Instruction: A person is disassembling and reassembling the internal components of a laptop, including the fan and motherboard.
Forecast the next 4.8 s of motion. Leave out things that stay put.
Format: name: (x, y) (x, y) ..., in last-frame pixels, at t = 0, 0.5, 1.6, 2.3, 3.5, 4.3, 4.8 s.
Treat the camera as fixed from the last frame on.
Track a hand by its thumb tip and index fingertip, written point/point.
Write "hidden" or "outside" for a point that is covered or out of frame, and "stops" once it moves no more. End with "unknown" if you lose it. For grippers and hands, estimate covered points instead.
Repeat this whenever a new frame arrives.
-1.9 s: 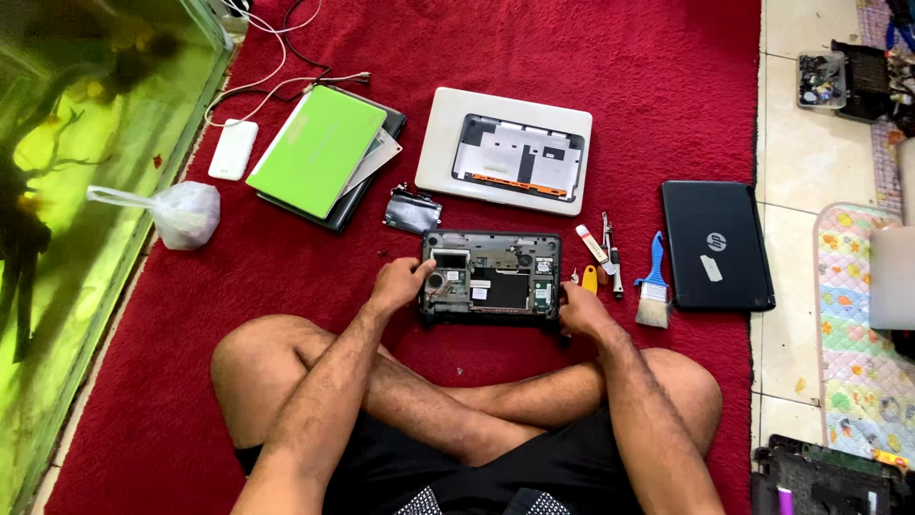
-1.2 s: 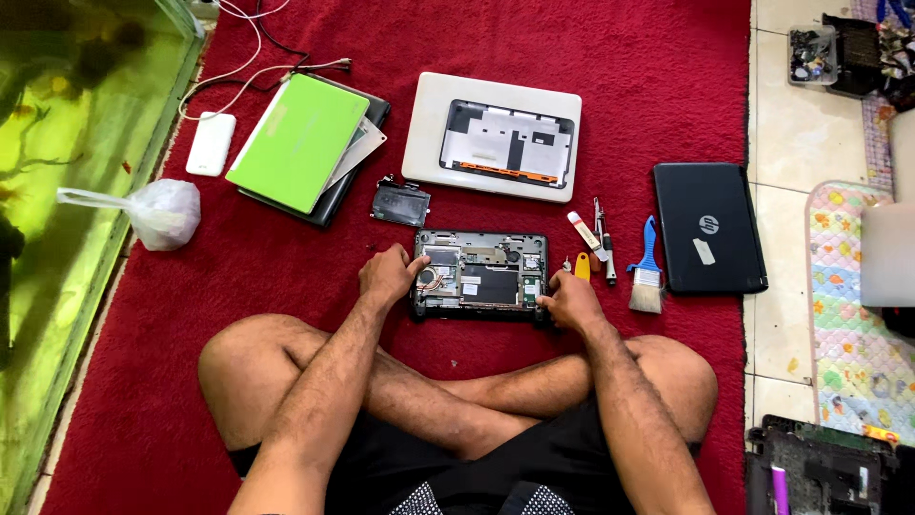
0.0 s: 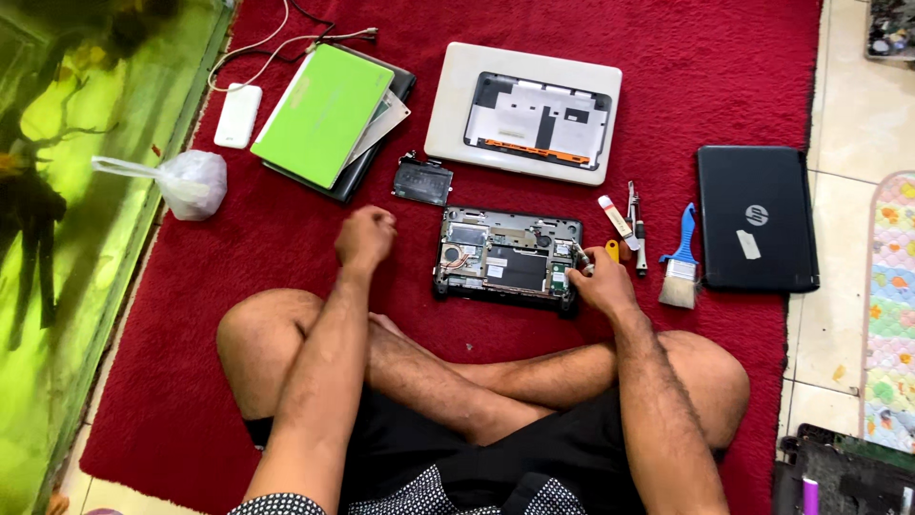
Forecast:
precision screwdriver: (583, 260) (584, 260) (530, 244) (526, 244) (485, 215) stops
left hand: (397, 228)/(400, 228) (386, 235)/(387, 224) (484, 247)/(483, 244) (481, 249)/(483, 245) (393, 211)/(400, 206) (386, 228)/(387, 225) (379, 217)/(381, 222)
right hand: (570, 272)/(582, 256) (570, 272)/(583, 256) (536, 245)/(537, 239) (532, 243)/(536, 229) (485, 202)/(491, 198) (482, 209)/(475, 186) (484, 201)/(487, 192)

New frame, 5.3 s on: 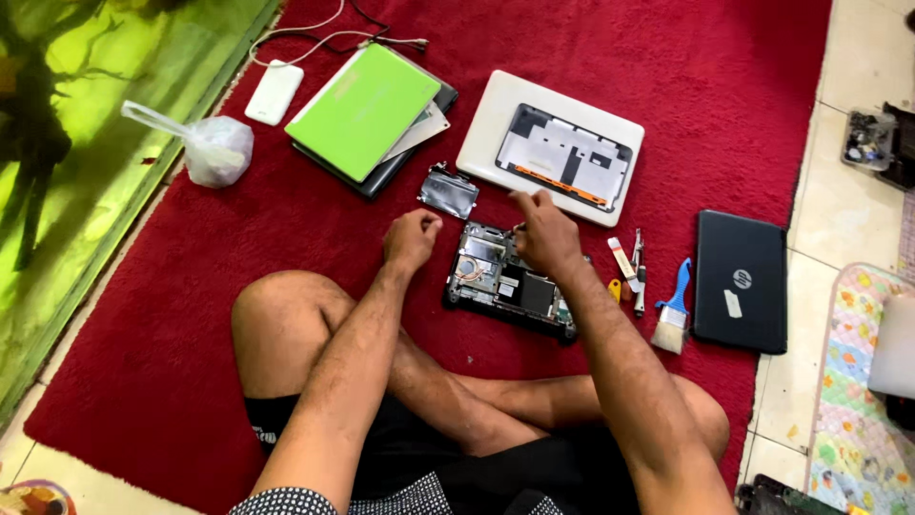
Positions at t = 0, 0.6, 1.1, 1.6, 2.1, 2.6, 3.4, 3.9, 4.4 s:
precision screwdriver: (515, 233) (517, 225) (504, 209) (506, 204) (495, 207) (476, 205) stops
left hand: (437, 221)/(436, 220) (462, 223)/(463, 224) (467, 222)/(466, 218) (468, 221)/(468, 215) (470, 232)/(473, 223) (467, 237)/(471, 221) (407, 214)/(411, 209) (406, 238)/(405, 233) (400, 219)/(395, 227)
right hand: (518, 226)/(514, 206) (519, 220)/(518, 202) (501, 206)/(502, 201) (507, 197)/(511, 196) (492, 210)/(493, 203) (475, 208)/(475, 200) (470, 200)/(467, 194) (471, 210)/(465, 186) (480, 212)/(461, 177)

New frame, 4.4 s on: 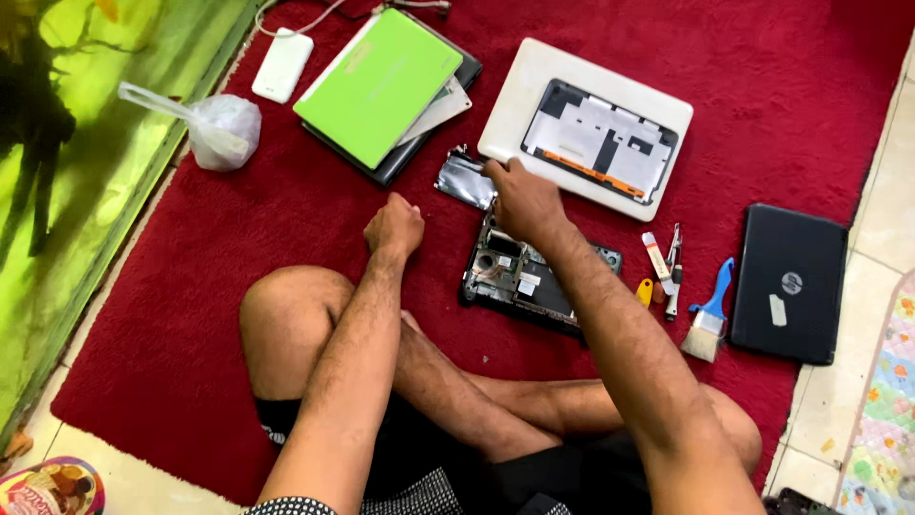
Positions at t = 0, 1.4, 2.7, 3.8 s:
precision screwdriver: (493, 203) (487, 205) (491, 204) (586, 280)
left hand: (413, 211)/(408, 218) (479, 220)/(474, 231) (480, 225)/(479, 221) (528, 268)/(528, 272)
right hand: (500, 209)/(480, 170) (491, 202)/(492, 181) (495, 206)/(490, 179) (588, 276)/(597, 272)

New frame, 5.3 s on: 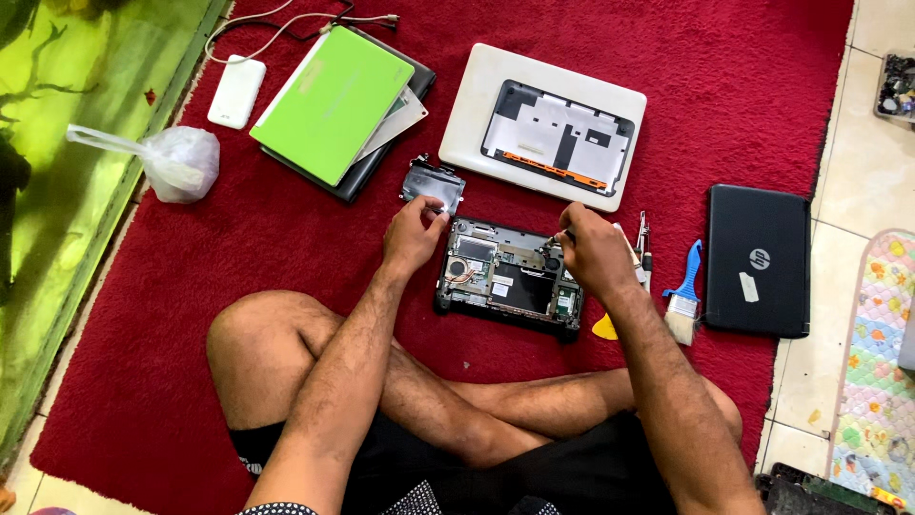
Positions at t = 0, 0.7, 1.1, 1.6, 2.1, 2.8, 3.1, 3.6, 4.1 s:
precision screwdriver: (559, 239) (553, 240) (557, 239) (561, 239) (562, 235) (557, 236) (559, 233) (581, 278) (580, 285)
left hand: (444, 218)/(443, 207) (377, 214)/(387, 213) (392, 237)/(395, 225) (390, 219)/(389, 218) (384, 218)/(384, 208) (469, 234)/(469, 229) (485, 240)/(482, 255) (520, 275)/(520, 269) (518, 282)/(521, 280)
right hand: (559, 238)/(564, 228) (551, 230)/(555, 219) (554, 237)/(556, 207) (555, 232)/(558, 214) (559, 237)/(558, 200) (559, 230)/(555, 199) (557, 229)/(557, 197) (585, 276)/(612, 274) (584, 280)/(611, 282)

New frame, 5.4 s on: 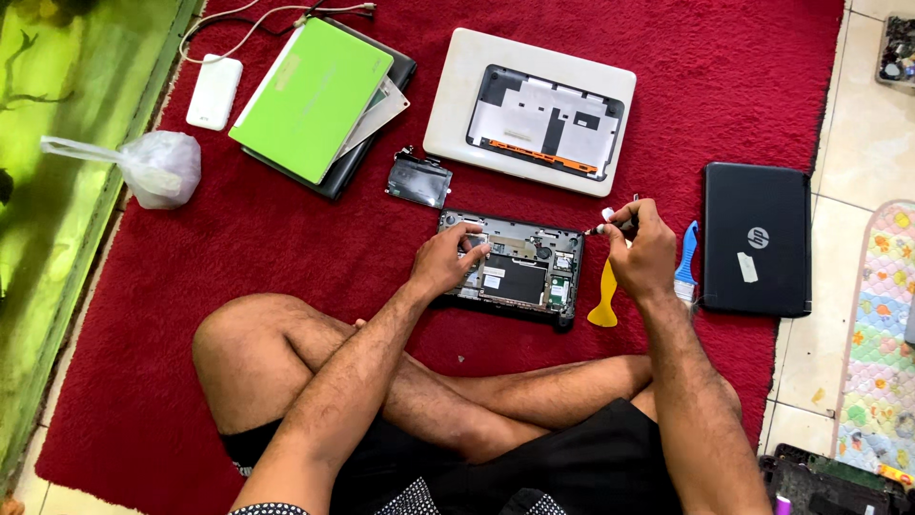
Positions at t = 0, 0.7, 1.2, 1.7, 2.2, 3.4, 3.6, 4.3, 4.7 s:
left hand: (487, 249)/(481, 232) (487, 248)/(481, 233) (395, 201)/(404, 195) (389, 225)/(388, 209) (376, 235)/(370, 211) (382, 212)/(383, 218) (396, 228)/(394, 229) (406, 188)/(377, 167) (392, 178)/(383, 167)
right hand: (607, 225)/(619, 219) (597, 223)/(601, 211) (591, 227)/(592, 207) (579, 233)/(582, 199) (585, 233)/(590, 203) (591, 226)/(592, 193) (590, 230)/(594, 193) (594, 226)/(598, 190) (592, 226)/(597, 209)

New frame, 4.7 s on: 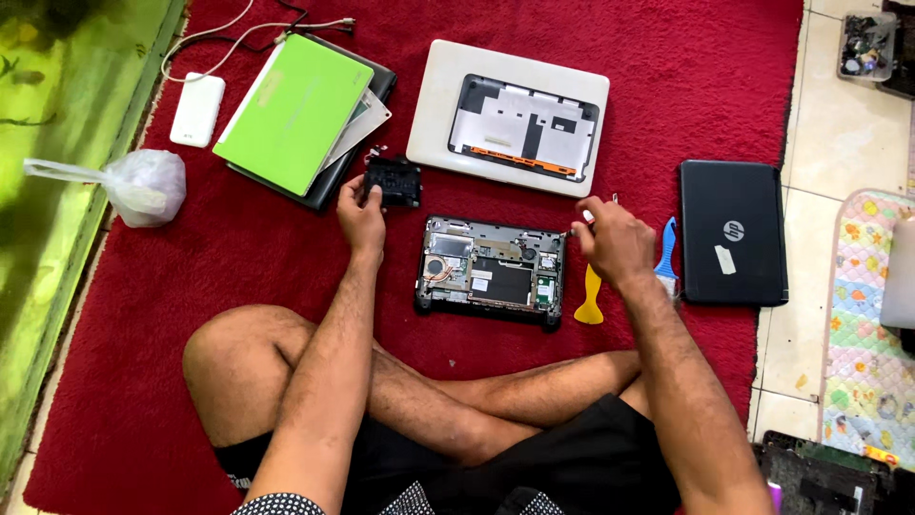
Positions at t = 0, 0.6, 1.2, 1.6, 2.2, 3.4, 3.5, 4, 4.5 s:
precision screwdriver: (580, 226) (568, 229) (591, 212) (576, 265) (560, 266) (571, 264) stops
black foil-covered drive caddy: (392, 182) (445, 228) (451, 243) (461, 243) (452, 246) stops
left hand: (379, 188)/(369, 178) (426, 227)/(416, 208) (435, 242)/(423, 224) (461, 238)/(455, 212) (546, 271)/(553, 267) (549, 271)/(549, 263) (547, 271)/(548, 262) (550, 274)/(549, 270) (553, 275)/(552, 271)
right hand: (577, 227)/(580, 210) (566, 229)/(564, 202) (571, 219)/(590, 181) (569, 272)/(564, 262) (556, 277)/(558, 269) (560, 276)/(563, 268) (561, 275)/(562, 264) (566, 273)/(566, 252) (563, 273)/(565, 251)

